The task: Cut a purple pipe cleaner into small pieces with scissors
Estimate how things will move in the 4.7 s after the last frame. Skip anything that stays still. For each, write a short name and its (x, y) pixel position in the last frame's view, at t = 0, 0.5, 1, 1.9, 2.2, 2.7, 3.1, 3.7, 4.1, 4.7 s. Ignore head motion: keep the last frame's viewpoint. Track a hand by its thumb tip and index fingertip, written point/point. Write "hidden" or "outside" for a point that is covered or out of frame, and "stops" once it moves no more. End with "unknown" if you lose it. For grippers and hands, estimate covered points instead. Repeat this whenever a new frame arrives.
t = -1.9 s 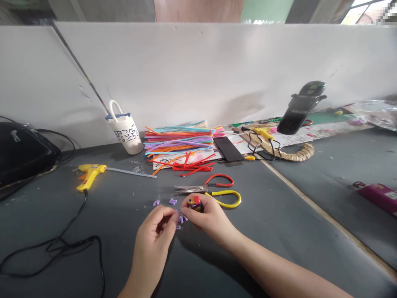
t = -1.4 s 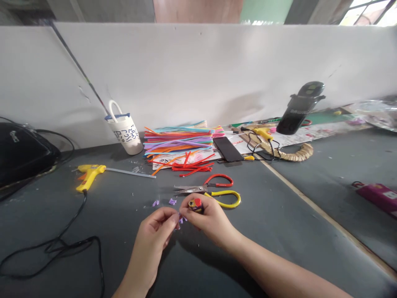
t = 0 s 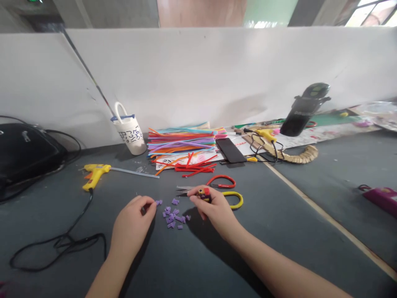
red and black lighter: (205, 195) (194, 204) (190, 212) (196, 208) (197, 208) (198, 201) (195, 207) (194, 209) (193, 212) (191, 212)
small purple piece: (166, 212) (166, 212) (172, 212) (183, 216) (183, 216) (184, 212) (180, 211) stops
left hand: (154, 204)/(155, 210) (155, 206)/(157, 201) (172, 210)/(174, 212) (182, 215)/(180, 223) (183, 216)/(180, 222) (182, 214)/(180, 220) (179, 212)/(180, 215) stops
right hand: (192, 197)/(190, 197) (194, 212)/(190, 212) (194, 216)/(190, 217) (188, 216)/(186, 218) (193, 219)/(187, 219) (189, 205)/(190, 215) (191, 192)/(194, 219) (191, 197)/(193, 220) (189, 198)/(192, 223) (189, 201)/(193, 225)

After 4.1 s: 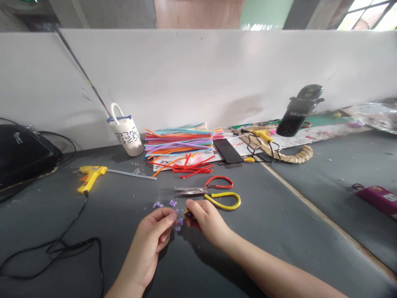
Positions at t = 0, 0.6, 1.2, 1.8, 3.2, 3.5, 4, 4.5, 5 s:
red and black lighter: (190, 214) (188, 214) (193, 207) (195, 204) (195, 206) (191, 210) (190, 212) stops
right hand: (186, 200)/(190, 225) (186, 202)/(190, 227) (181, 213)/(182, 218) (181, 212)/(182, 216) (183, 214)/(187, 219) (189, 195)/(193, 219) (187, 199)/(190, 223) stops

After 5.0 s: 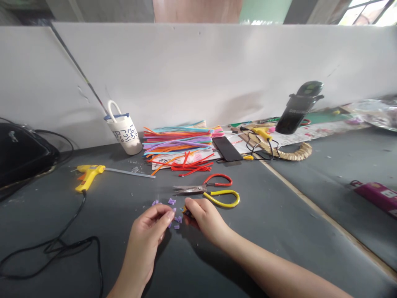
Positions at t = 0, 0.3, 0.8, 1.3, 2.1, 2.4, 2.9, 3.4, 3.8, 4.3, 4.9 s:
red and black lighter: (187, 211) (193, 200) (194, 201) (192, 206) (196, 200) (195, 200) (194, 202) (193, 204) (191, 206) (200, 192) (185, 215)
small purple piece: (174, 210) (176, 211) (177, 212) (177, 213) (177, 213) (179, 212) (177, 213) (176, 212) (177, 212) (154, 206) (153, 207)
left hand: (175, 210)/(172, 212) (175, 213)/(177, 217) (174, 214)/(174, 219) (176, 214)/(177, 220) (175, 216)/(176, 223) (177, 215)/(179, 217) (175, 213)/(177, 215) (174, 215)/(177, 219) (174, 213)/(177, 217) (152, 207)/(157, 209) (151, 209)/(155, 210)
right hand: (185, 198)/(189, 223) (178, 211)/(179, 209) (180, 207)/(181, 211) (181, 213)/(181, 217) (181, 206)/(182, 211) (182, 207)/(184, 212) (180, 211)/(180, 212) (180, 214)/(178, 213) (182, 213)/(179, 214) (189, 197)/(188, 197) (191, 218)/(182, 216)

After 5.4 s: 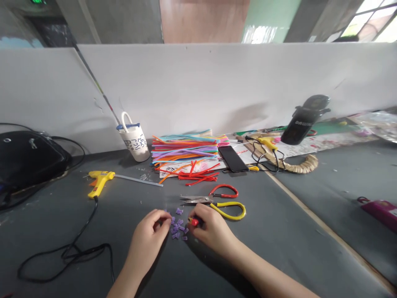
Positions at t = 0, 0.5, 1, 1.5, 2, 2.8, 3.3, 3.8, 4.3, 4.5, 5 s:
red and black lighter: (194, 222) (199, 222) (199, 223) (199, 225) (197, 221) (195, 222) (195, 223) (197, 219) (202, 217) stops
small purple piece: (172, 219) (185, 224) (185, 224) (185, 224) (183, 222) (182, 221) (183, 221) (182, 221) (186, 223) stops
left hand: (171, 220)/(173, 222) (185, 225)/(185, 229) (185, 226)/(184, 231) (183, 228)/(185, 231) (182, 222)/(180, 230) (180, 223)/(182, 231) (180, 224)/(182, 230) (181, 223)/(182, 229) (185, 223)/(186, 232) (186, 225)/(189, 232) (188, 226)/(188, 235)
right hand: (196, 226)/(191, 226) (188, 228)/(187, 230) (191, 225)/(188, 229) (191, 226)/(188, 230) (196, 209)/(197, 232) (193, 208)/(195, 236) (193, 210)/(194, 237) (195, 207)/(193, 233) (190, 222)/(192, 227) stops

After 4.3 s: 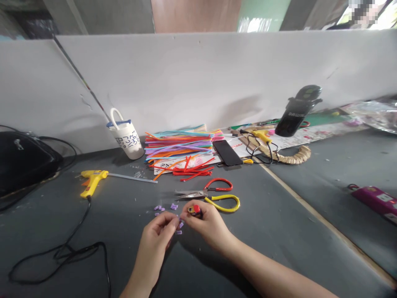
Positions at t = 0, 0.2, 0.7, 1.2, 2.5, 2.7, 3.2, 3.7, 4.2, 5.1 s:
red and black lighter: (195, 211) (196, 214) (195, 212) (196, 213) (189, 216) stops
right hand: (183, 217)/(185, 221) (183, 219)/(183, 222) (183, 217)/(184, 220) (183, 218)/(182, 221) (187, 203)/(191, 226) stops

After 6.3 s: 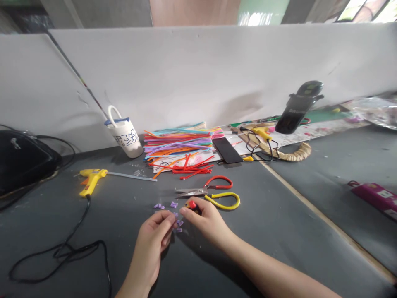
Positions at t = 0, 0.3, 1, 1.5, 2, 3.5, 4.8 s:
red and black lighter: (192, 205) (193, 205) (194, 204) (192, 207) (196, 202) (190, 202) (191, 214)
small purple piece: (176, 214) (176, 215) (178, 215) (179, 217) (155, 206) (157, 201) (158, 202)
left hand: (175, 214)/(176, 224) (175, 216)/(176, 224) (177, 217)/(177, 227) (179, 218)/(179, 228) (152, 208)/(155, 208) (155, 201)/(159, 197) (167, 214)/(174, 212)
right hand: (181, 209)/(191, 216) (181, 213)/(188, 216) (184, 209)/(187, 212) (182, 213)/(186, 215) (185, 207)/(190, 211) (195, 206)/(185, 207) (193, 213)/(186, 212)

